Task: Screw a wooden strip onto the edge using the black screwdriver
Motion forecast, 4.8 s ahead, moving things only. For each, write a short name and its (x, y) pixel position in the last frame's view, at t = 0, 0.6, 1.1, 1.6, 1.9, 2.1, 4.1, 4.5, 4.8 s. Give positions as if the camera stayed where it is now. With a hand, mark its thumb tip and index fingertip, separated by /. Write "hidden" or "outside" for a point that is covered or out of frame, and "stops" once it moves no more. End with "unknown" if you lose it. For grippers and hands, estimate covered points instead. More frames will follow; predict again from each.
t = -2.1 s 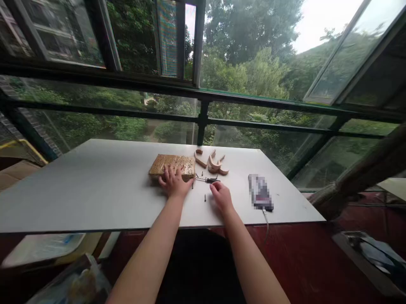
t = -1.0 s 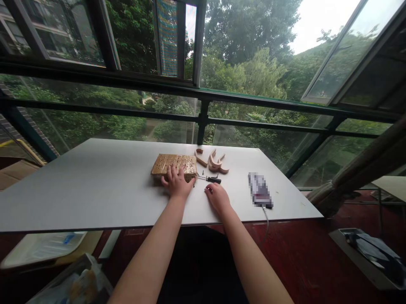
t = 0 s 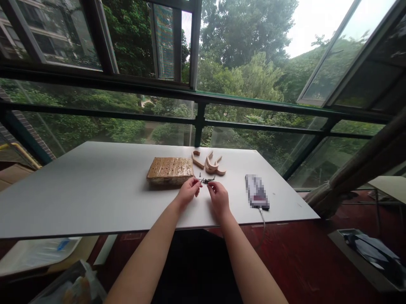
tape-wrapped wooden block with holes: (171, 171) (171, 171) (171, 169) (163, 190) (183, 203) (197, 203) hidden (196, 209) (199, 209)
black-handled screwdriver: (206, 181) (205, 180) (205, 179) (206, 178) (217, 168) (228, 162) (219, 168) stops
curved wooden strip with two holes: (211, 165) (211, 165) (211, 165) (211, 165) (211, 165) (211, 165) (215, 159) (217, 153) (218, 155)
small dark screw: (207, 184) (195, 182) hidden hidden hidden hidden hidden hidden hidden
left hand: (201, 181)/(201, 184) (193, 180)/(192, 178) (191, 170)/(182, 163) (191, 206)/(178, 195) (215, 218)/(200, 209) (218, 204)/(201, 197) unknown
right hand: (209, 185)/(207, 184) (197, 179)/(194, 180) (205, 181)/(205, 176) (206, 178)/(205, 178) (217, 169)/(215, 170) (227, 162)/(225, 163) (216, 166)/(214, 164) (219, 165)/(217, 162) (219, 164)/(217, 162)

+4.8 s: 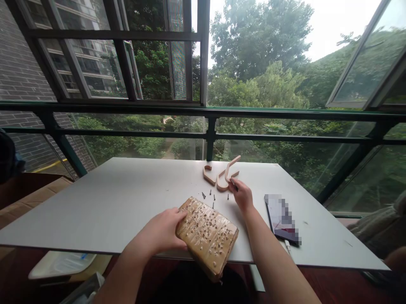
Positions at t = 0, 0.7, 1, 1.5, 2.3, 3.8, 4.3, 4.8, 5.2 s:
tape-wrapped wooden block with holes: (206, 236) (210, 215) stops
black-handled screwdriver: (233, 186) (224, 184) (224, 184) (188, 217) hidden hidden hidden (220, 175) (225, 177)
curved wooden strip with two holes: (229, 171) (216, 173) (214, 171) (188, 194) (173, 201) (176, 209) (188, 208) stops
left hand: (185, 245)/(187, 223) (185, 175)/(185, 184) (183, 184)/(185, 189) (179, 188)/(180, 179) (177, 178)/(183, 184) (188, 193)/(192, 193) (191, 190)/(190, 189) (193, 189)/(193, 190) (178, 188)/(182, 185)
right hand: (230, 182)/(228, 179) (225, 185)/(220, 180) (224, 184)/(221, 180) (190, 216)/(190, 220) (200, 204)/(194, 209) (195, 193)/(185, 192) (196, 198)/(189, 198) (220, 174)/(217, 174) (223, 178)/(219, 178)

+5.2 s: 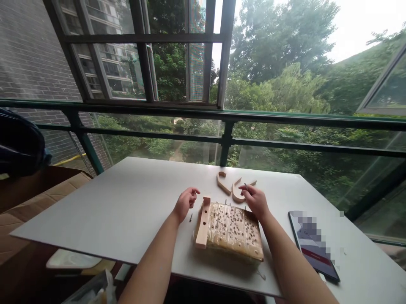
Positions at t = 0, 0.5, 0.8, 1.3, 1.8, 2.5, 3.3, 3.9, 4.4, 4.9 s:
black-handled screwdriver: (245, 189) (239, 195) (237, 197) (236, 197) (236, 197) (236, 197) (236, 196) (238, 194) (251, 182) (243, 190)
left hand: (194, 198)/(198, 194) (200, 205)/(204, 203) (201, 206)/(205, 209) (203, 208)/(207, 209) (203, 207)/(209, 207) (203, 211)/(210, 211) (209, 210)/(211, 210) (207, 208)/(209, 211) (204, 216)/(207, 212) (206, 216)/(208, 213)
right hand: (243, 190)/(238, 189) (238, 195)/(235, 197) (232, 199)/(236, 205) (231, 197)/(237, 205) (233, 197)/(237, 205) (233, 197)/(237, 205) (233, 197)/(237, 205) (234, 194)/(236, 202) (247, 189)/(255, 169) (235, 206)/(230, 195)

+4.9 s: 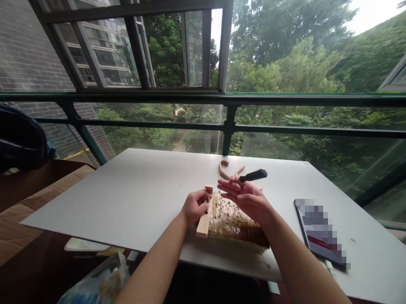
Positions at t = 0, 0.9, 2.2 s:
black-handled screwdriver: (247, 177) (231, 168) (220, 178)
right hand: (238, 195)/(233, 184) (219, 169)/(218, 176) (218, 179)/(218, 173)

